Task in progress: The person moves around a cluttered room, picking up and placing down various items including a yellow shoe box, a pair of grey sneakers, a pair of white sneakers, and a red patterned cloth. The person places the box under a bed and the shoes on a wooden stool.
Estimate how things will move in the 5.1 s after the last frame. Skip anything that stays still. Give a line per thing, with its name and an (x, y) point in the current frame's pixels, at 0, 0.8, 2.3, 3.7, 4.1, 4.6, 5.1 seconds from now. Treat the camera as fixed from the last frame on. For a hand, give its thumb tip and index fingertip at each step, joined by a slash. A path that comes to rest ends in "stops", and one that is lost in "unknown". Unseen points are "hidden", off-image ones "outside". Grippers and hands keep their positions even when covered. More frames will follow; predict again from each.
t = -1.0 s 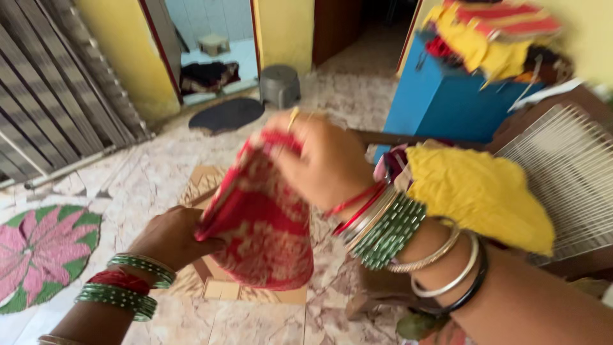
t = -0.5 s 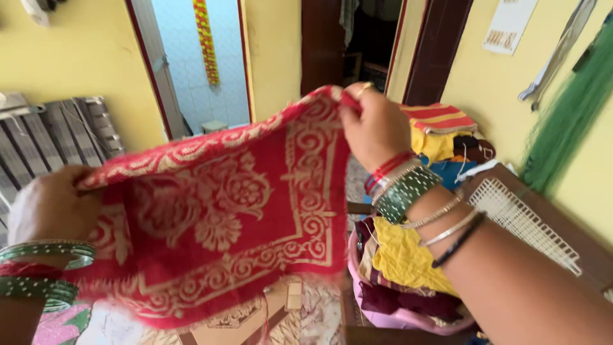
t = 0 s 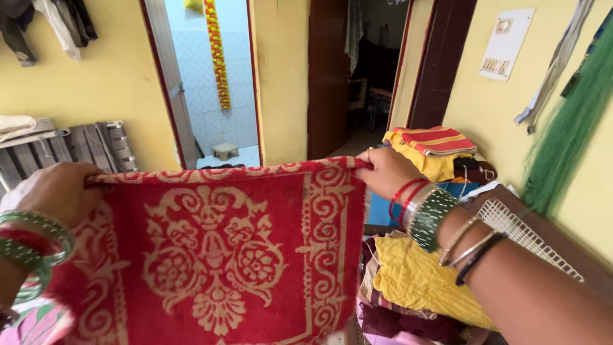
red patterned cloth: (213, 257) (300, 153) (415, 134) hidden hidden hidden hidden
left hand: (98, 192)/(101, 181) (220, 80)/(206, 89) (412, 102)/(415, 103) (486, 53)/(495, 51) (496, 27)/(503, 22) (518, 25)/(528, 15) (543, 27)/(557, 17)
right hand: (355, 173)/(354, 166) (446, 94)/(446, 93) (447, 110)/(450, 104) (506, 66)/(531, 63) (508, 32)/(538, 18) (534, 25)/(569, 9) (561, 32)/(598, 17)

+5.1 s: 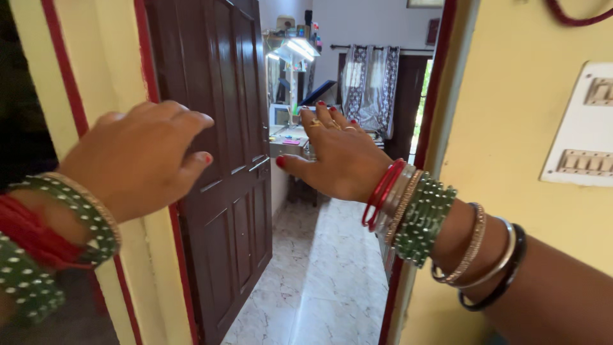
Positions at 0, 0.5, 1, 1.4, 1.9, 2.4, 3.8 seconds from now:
left hand: (203, 158)/(197, 121) (237, 169)/(239, 130) (291, 163)/(297, 126) (320, 131)/(320, 100) (337, 111)/(338, 85) (363, 111)/(364, 89) (390, 115)/(391, 97)
right hand: (280, 160)/(310, 107) (296, 168)/(323, 121) (388, 176)/(426, 133) (429, 156)/(473, 119) (436, 135)/(483, 106) (454, 133)/(493, 111) (479, 132)/(519, 108)

